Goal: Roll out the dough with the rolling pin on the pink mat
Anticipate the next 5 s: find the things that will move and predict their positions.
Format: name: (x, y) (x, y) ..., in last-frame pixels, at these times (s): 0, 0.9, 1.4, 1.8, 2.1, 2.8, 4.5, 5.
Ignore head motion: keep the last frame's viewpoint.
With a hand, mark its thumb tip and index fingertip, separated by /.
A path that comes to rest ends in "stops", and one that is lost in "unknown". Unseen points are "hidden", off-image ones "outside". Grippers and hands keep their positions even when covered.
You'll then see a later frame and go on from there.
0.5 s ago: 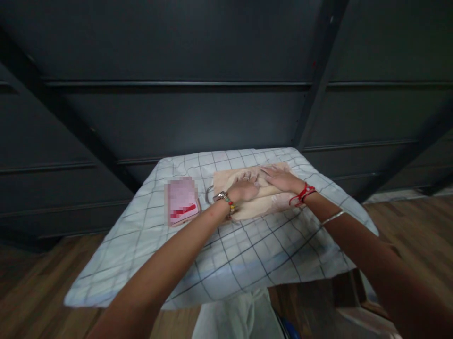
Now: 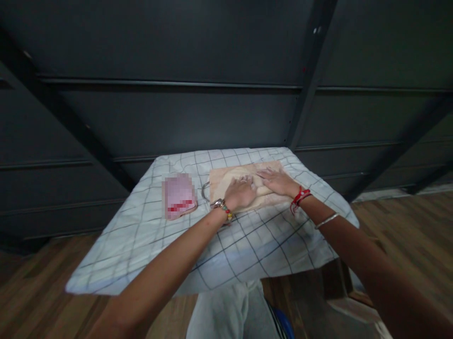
wooden rolling pin: (262, 191) (267, 197) (254, 182) (251, 182) (256, 185) (257, 187) (255, 186) (253, 181)
left hand: (255, 185)/(251, 179) (261, 202)/(256, 187) unknown
right hand: (263, 180)/(256, 174) (272, 191)/(267, 184) (256, 169)/(258, 166) (258, 167)/(258, 166) (260, 175)/(255, 172) (262, 176)/(259, 170) (260, 176)/(257, 170) (255, 167)/(256, 157)

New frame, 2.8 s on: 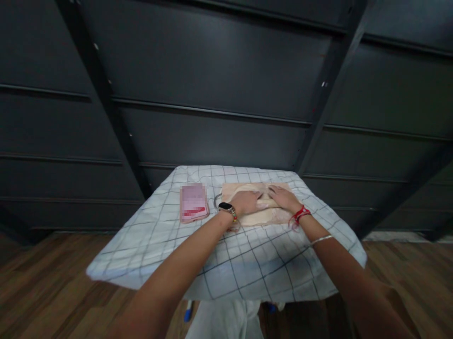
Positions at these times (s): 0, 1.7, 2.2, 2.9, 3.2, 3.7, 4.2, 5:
wooden rolling pin: (265, 204) (264, 203) (261, 199) (265, 205) (269, 212) (273, 218) (246, 197) (244, 195)
left hand: (267, 206)/(262, 197) (259, 201)/(257, 198) (252, 190)/(252, 187) (261, 206)/(258, 199) (264, 220)/(263, 206) (268, 239)/(271, 221) (241, 191)/(237, 192) (237, 189)/(237, 187)
right hand: (271, 194)/(268, 189) (269, 194)/(266, 188) (265, 185)/(265, 177) (270, 196)/(266, 189) (277, 205)/(271, 199) (281, 222)/(277, 211) (253, 200)/(249, 192) (252, 186)/(252, 180)

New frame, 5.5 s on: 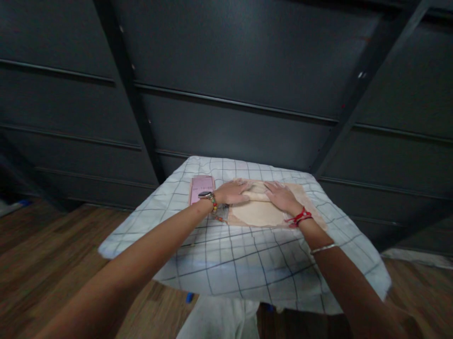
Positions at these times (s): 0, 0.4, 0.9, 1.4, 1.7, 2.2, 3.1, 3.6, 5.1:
left hand: (249, 200)/(252, 186) (250, 201)/(253, 191) (252, 197)/(252, 194) (246, 206)/(253, 193) (248, 193)/(253, 186) (249, 186)/(253, 184) (253, 194)/(253, 190) (251, 186)/(253, 182) unknown
right hand: (267, 192)/(264, 184) (266, 193)/(266, 187) (267, 190)/(265, 188) (266, 202)/(268, 196) (265, 188)/(264, 184) (262, 185)/(261, 182) (265, 192)/(268, 184) (259, 186)/(259, 177) (261, 192)/(259, 183)

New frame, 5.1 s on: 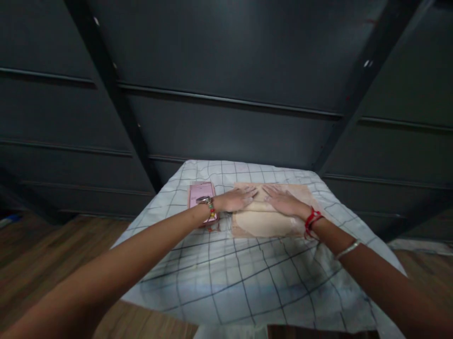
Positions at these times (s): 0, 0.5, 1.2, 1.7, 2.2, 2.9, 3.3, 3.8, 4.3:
wooden rolling pin: (258, 206) (259, 203) (259, 209) (263, 220) (260, 214) (260, 218) (261, 226) (260, 216) (261, 226)
right hand: (265, 196)/(262, 185) (266, 197)/(263, 186) (267, 201)/(262, 188) (268, 206)/(261, 195) (268, 207)/(262, 195) (268, 212)/(260, 199) (268, 213)/(260, 200) (269, 212)/(261, 198) (269, 223)/(267, 206)

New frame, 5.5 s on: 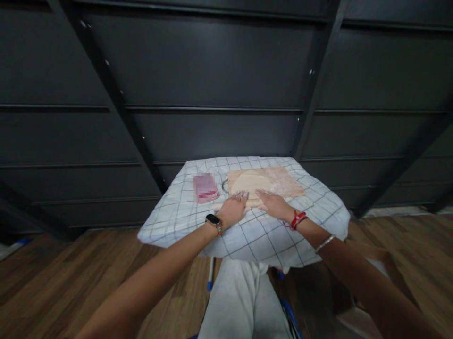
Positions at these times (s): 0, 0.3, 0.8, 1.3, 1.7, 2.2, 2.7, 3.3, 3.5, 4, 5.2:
wooden rolling pin: (252, 202) (254, 204) (252, 201) (250, 196) (251, 186) (253, 186) (252, 185) (251, 185) (251, 185) (250, 186) (249, 182)
left hand: (248, 207)/(247, 193) (245, 208)/(246, 195) (234, 204)/(245, 198) (243, 201)/(245, 194) (244, 183)/(244, 181) (242, 180)/(241, 179) (239, 179)/(240, 178) (239, 182)/(240, 181) (239, 182)/(241, 181) (241, 183)/(242, 185) (243, 175)/(246, 169)
right hand: (255, 207)/(251, 194) (259, 206)/(254, 198) (268, 201)/(259, 196) (262, 201)/(257, 193) (258, 183)/(255, 180) (257, 199)/(253, 199) (254, 199)/(251, 200) (268, 202)/(265, 204) (272, 188)/(269, 189) (253, 178)/(250, 180) (255, 176)/(252, 172)

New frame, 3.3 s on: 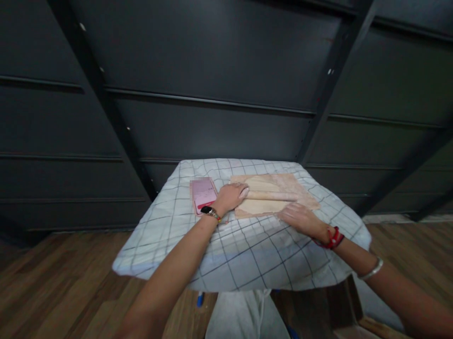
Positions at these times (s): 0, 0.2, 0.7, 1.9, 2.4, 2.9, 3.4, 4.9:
wooden rolling pin: (260, 195) (262, 196) (259, 197) (256, 191) (256, 190) (256, 188) (257, 189) (255, 183)
left hand: (247, 191)/(247, 189) (248, 191)/(248, 189) (250, 194)/(250, 194) (249, 182)/(252, 175) (250, 182)/(251, 175) (249, 180)/(249, 174) (251, 181)/(253, 177) (250, 175)/(249, 175)
right hand: (283, 219)/(279, 219) (289, 203)/(284, 202) (263, 187)/(259, 189) (264, 184)/(259, 179) (263, 182)/(260, 176) (263, 178)/(261, 171) (263, 180)/(259, 173) (260, 172)/(258, 167)

